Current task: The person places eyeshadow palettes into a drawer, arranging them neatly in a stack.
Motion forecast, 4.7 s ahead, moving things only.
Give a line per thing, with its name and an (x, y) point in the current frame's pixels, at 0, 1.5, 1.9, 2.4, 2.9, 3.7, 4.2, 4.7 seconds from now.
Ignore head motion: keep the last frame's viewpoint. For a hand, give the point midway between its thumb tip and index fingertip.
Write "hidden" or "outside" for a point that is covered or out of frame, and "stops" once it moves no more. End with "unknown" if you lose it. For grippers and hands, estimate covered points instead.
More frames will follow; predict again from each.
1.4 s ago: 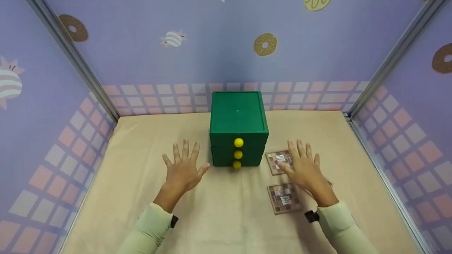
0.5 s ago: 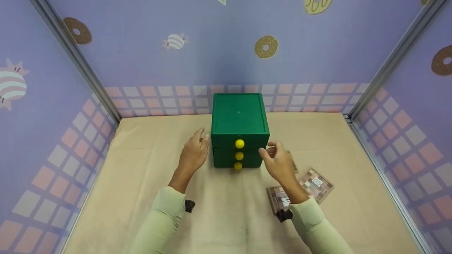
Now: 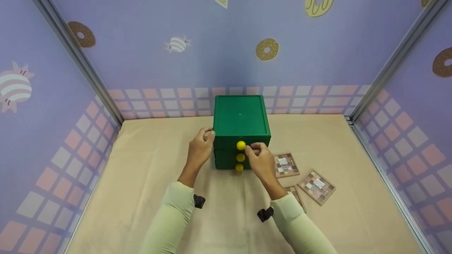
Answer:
green drawer with yellow knob: (242, 142) (242, 150) (243, 160) (243, 170) stops
right hand: (246, 143) (241, 153) (242, 165) (243, 176) (258, 180) (284, 196) (282, 201) (284, 191)

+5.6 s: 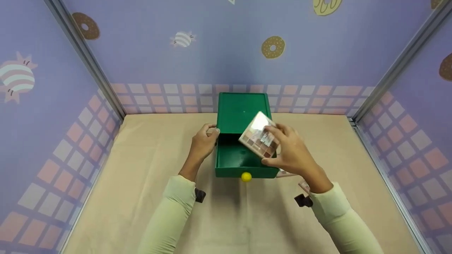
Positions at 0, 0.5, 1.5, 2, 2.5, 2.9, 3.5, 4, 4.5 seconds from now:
square eyeshadow palette: (261, 136) (244, 146) (241, 153) (237, 157) stops
square eyeshadow palette: (286, 168) (286, 168) (286, 168) (286, 168) (286, 168) (286, 168) (287, 164) (287, 164) (288, 154)
right hand: (261, 141) (245, 151) (237, 156) (246, 139) (283, 123) (287, 142) (279, 165) (279, 164) (282, 153)

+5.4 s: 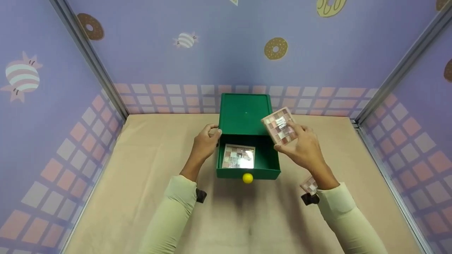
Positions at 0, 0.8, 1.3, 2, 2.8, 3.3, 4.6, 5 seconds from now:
square eyeshadow palette: (281, 127) (247, 150) (243, 153) stops
square eyeshadow palette: (316, 187) (316, 187) (316, 187) (316, 187) (316, 187) (318, 187) (316, 188) (314, 175)
right hand: (279, 132) (249, 154) (243, 153) (251, 144) (296, 150) (310, 176) (314, 189) (312, 176)

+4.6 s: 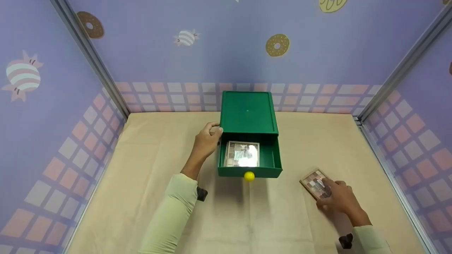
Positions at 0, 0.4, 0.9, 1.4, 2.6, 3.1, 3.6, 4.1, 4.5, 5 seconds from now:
square eyeshadow palette: (319, 186) (315, 173) (304, 145) (271, 143) (244, 150) stops
right hand: (316, 187) (314, 174) (304, 151) (276, 147) (249, 149) (248, 146) (264, 148) (255, 171) (249, 175) (249, 169)

